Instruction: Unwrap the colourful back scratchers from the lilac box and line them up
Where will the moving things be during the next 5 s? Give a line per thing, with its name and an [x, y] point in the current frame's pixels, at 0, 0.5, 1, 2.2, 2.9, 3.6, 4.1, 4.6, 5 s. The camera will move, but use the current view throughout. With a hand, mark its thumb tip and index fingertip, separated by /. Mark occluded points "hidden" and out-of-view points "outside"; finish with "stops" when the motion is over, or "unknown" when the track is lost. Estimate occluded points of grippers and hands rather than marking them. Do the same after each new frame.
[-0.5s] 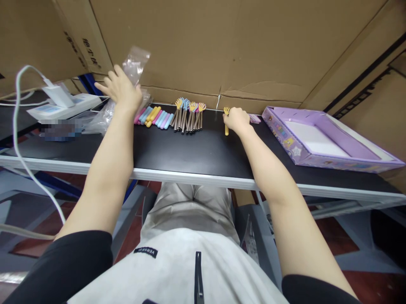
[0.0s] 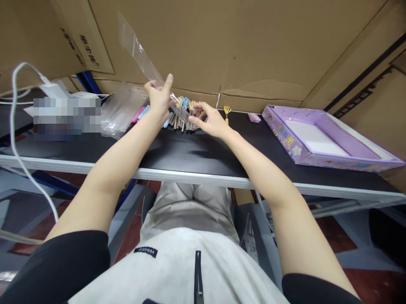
yellow back scratcher with handle: [226, 118] [226, 118] [226, 118] [227, 120] [222, 100] [214, 114] [188, 115] [190, 115] [174, 113]
clear plastic sleeve: [152, 72] [164, 79] [166, 100] [158, 104] [156, 105] [155, 104] [160, 108] [160, 109] [167, 110]
left hand: [165, 77]/[157, 78] [170, 81]/[140, 58] [193, 121]/[202, 105] [177, 113]/[180, 111] [174, 113]/[178, 112] [176, 113]/[178, 111] [180, 116]/[184, 115] [177, 114]/[181, 114] [187, 116]/[190, 116]
right hand: [189, 119]/[191, 111] [202, 118]/[202, 113] [202, 120]/[202, 117] [225, 122]/[230, 120] [231, 110]/[235, 110] [225, 116]/[231, 114] [203, 119]/[207, 118] [210, 123]/[213, 121] [190, 119]/[199, 119]

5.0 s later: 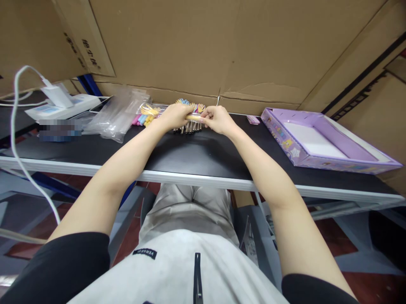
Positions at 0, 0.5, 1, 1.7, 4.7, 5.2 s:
yellow back scratcher with handle: [174, 116] [177, 113] [191, 115] [211, 124] stops
clear plastic sleeve: [166, 112] [173, 110] [191, 113] [212, 126] [214, 129] [214, 129]
left hand: [187, 118]/[190, 118] [189, 117]/[192, 118] [202, 113]/[208, 110] [208, 134]/[214, 129] unknown
right hand: [189, 121]/[198, 121] [188, 122]/[197, 125] [200, 127]/[203, 122] [211, 136]/[209, 129] [219, 122]/[221, 125] [219, 122]/[221, 125]

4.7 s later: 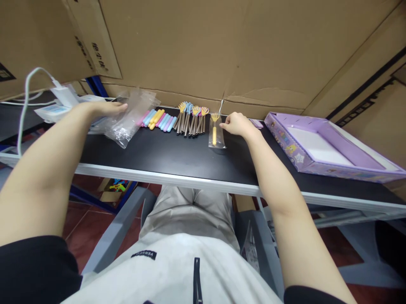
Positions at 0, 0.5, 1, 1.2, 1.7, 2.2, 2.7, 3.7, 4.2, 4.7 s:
small lilac label card: hidden hidden hidden hidden hidden hidden hidden [254, 123] [255, 123] [263, 106]
right hand: [222, 126]/[224, 128] [222, 126]/[224, 128] [251, 120]/[253, 120] [262, 123]/[261, 119] [256, 124]/[256, 123] [253, 124]/[257, 123] [256, 125]/[258, 121] [255, 127]/[257, 122] [256, 125]/[257, 125] [267, 110]/[261, 110]

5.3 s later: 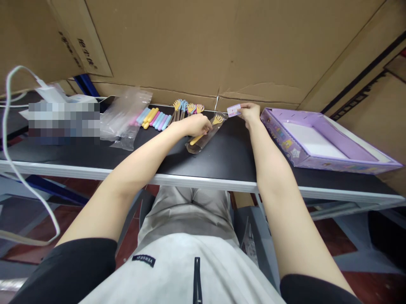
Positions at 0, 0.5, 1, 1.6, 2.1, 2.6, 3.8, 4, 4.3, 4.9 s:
yellow back scratcher with handle: [206, 131] [203, 131] [200, 133] [198, 135] [190, 136] stops
clear plastic sleeve: [207, 133] [203, 134] [200, 135] [199, 136] [191, 138] stops
small lilac label card: [233, 111] [222, 113] [226, 114] [228, 116] [228, 115] [227, 118] stops
left hand: [203, 131]/[211, 131] [205, 130]/[209, 128] [205, 127]/[208, 128] [210, 129]/[205, 128] [227, 129]/[220, 118] [225, 130]/[218, 118] [216, 119]/[219, 123] [216, 119]/[218, 122] [217, 117]/[218, 121] [227, 129]/[223, 119]
right hand: [237, 112]/[236, 107] [225, 117]/[228, 115] [229, 118]/[230, 116] [231, 120]/[231, 114] [229, 121]/[232, 115] [229, 124]/[229, 114] [226, 121]/[226, 116] [226, 121]/[227, 117] [228, 116]/[230, 116] [225, 119]/[230, 116]

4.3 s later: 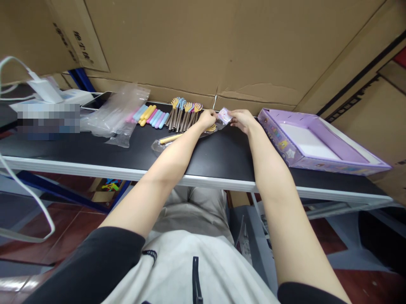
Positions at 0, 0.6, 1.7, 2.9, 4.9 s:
yellow back scratcher with handle: [186, 135] [187, 134] [187, 134] [188, 134] [253, 81]
clear plastic sleeve: [188, 136] [190, 135] [190, 135] [191, 134] [251, 81]
small lilac label card: [225, 116] [223, 118] [222, 118] [222, 119] [230, 72]
left hand: [215, 116]/[215, 120] [225, 128]/[220, 119] [224, 127]/[220, 119] [223, 129]/[218, 117] [198, 105]/[197, 101]
right hand: [226, 116]/[228, 115] [223, 118]/[228, 115] [225, 120]/[227, 117] [225, 120]/[224, 119] [266, 98]/[264, 93]

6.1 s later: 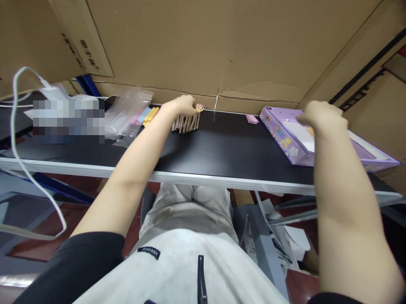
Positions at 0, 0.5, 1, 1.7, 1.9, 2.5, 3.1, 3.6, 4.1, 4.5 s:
metal scratcher shaft with yellow claw: [198, 116] [198, 116] [199, 115] [214, 118] [212, 118] [215, 116] [220, 112] [219, 112] [218, 110] [221, 109]
yellow handle grip: [152, 117] [152, 117] [152, 117] [152, 117] [152, 117] [167, 113] [181, 110] [180, 110] [179, 105] [182, 104]
left hand: [193, 116]/[194, 112] [193, 118]/[192, 120] [195, 121]/[193, 118] [204, 124]/[200, 126] [200, 116]/[197, 117] [162, 109]/[155, 105] [178, 114]/[178, 110] [179, 113]/[178, 108] [181, 109]/[178, 106] [183, 108]/[180, 105]
right hand: [273, 99]/[283, 107] [214, 119]/[213, 118] [209, 126]/[206, 125] [217, 116]/[212, 118] [217, 116]/[213, 118] [218, 114]/[214, 117] [223, 116]/[219, 113] [222, 116]/[218, 113] [222, 114]/[218, 116] [225, 112]/[221, 115]

